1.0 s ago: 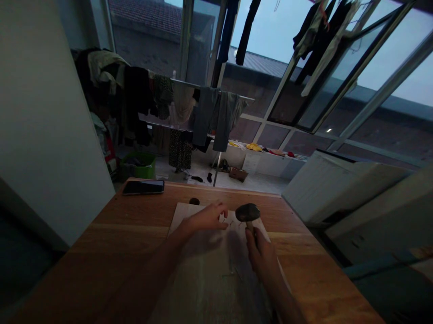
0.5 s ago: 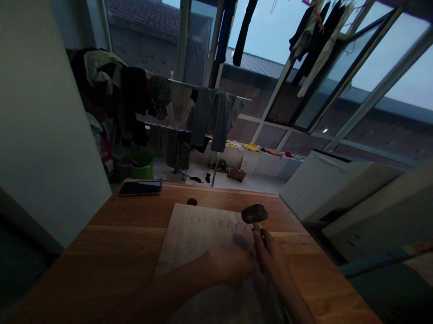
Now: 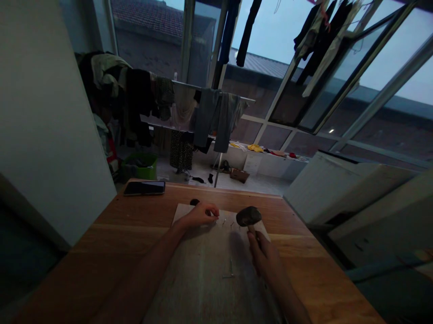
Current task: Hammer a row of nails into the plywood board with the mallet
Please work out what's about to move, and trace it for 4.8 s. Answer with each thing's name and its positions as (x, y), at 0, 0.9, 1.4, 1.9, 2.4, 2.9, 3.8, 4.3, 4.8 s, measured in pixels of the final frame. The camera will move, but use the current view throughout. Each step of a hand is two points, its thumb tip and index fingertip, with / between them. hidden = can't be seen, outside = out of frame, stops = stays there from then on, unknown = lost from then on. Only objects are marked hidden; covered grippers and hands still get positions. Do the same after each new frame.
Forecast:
rubber mallet: (252, 231) (229, 226) (243, 227) (261, 238) (253, 236) (236, 229) (229, 225) (242, 228) (235, 230)
metal nail: hidden hidden hidden (235, 272) (228, 245) (208, 219) stops
left hand: (215, 218)/(217, 218) (214, 222)/(218, 214) (218, 223)/(221, 214) (232, 270)/(228, 274) (222, 248)/(230, 248) (207, 221)/(211, 221) (208, 221)/(211, 212) (234, 274)/(230, 276) (202, 215)/(204, 215)
right hand: (248, 232)/(245, 240) (227, 229)/(224, 235) (238, 230)/(234, 234) (258, 241)/(252, 241) (250, 238)/(245, 242) (234, 230)/(230, 236) (226, 229)/(223, 231) (239, 229)/(237, 235) (232, 232)/(228, 235)

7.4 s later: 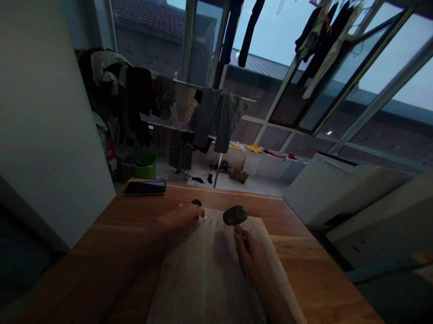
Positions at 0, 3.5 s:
rubber mallet: (238, 230) (249, 277)
left hand: (196, 219)/(200, 220) (174, 273)/(179, 262)
right hand: (235, 233)/(230, 237) (281, 301)/(260, 279)

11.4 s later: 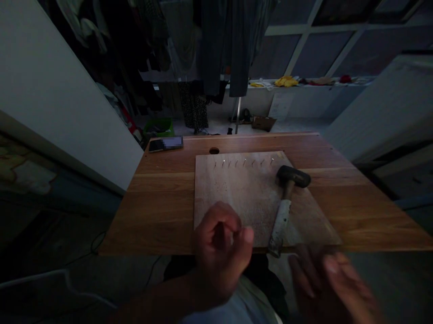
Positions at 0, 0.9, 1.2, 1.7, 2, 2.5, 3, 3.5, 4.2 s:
left hand: (251, 230)/(242, 233) (266, 242)/(269, 241) (259, 241)/(264, 242) (248, 229)/(250, 233) (247, 224)/(248, 232) (257, 236)/(265, 242) (247, 223)/(251, 225) (235, 201)/(233, 204) (231, 197)/(232, 208)
right hand: (317, 259)/(303, 252) (272, 243)/(264, 245) (266, 247)/(259, 242) (259, 244)/(254, 241) (272, 238)/(267, 239) (265, 242)/(261, 237) (258, 243)/(253, 233) (260, 225)/(258, 233) (249, 214)/(244, 216)

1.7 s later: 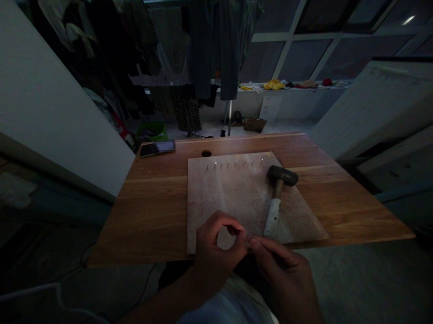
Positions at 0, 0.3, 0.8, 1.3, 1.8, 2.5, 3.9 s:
left hand: (239, 231)/(241, 235) (237, 226)/(239, 234) (248, 237)/(256, 242) (239, 224)/(242, 226) (226, 204)/(224, 206) (222, 200)/(224, 211) (217, 204)/(211, 209)
right hand: (250, 245)/(246, 242) (261, 238)/(257, 240) (255, 242)/(252, 238) (249, 244)/(245, 234) (251, 226)/(249, 233) (240, 215)/(235, 218) (254, 192)/(256, 201)

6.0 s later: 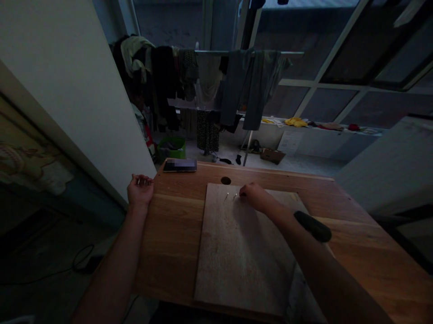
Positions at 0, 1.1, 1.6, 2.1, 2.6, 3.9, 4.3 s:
rubber mallet: (304, 258) (304, 258) (304, 258) (304, 258) (304, 258) (337, 246) (336, 242)
plywood board: (257, 238) (257, 238) (257, 241) (197, 226) (219, 229) (257, 239) (257, 239)
right hand: (244, 196)/(241, 201) (256, 217)/(248, 211) (333, 284)/(329, 265) (260, 269)/(254, 244) (281, 268)/(271, 251) (319, 258)/(325, 240) (317, 254)/(324, 235)

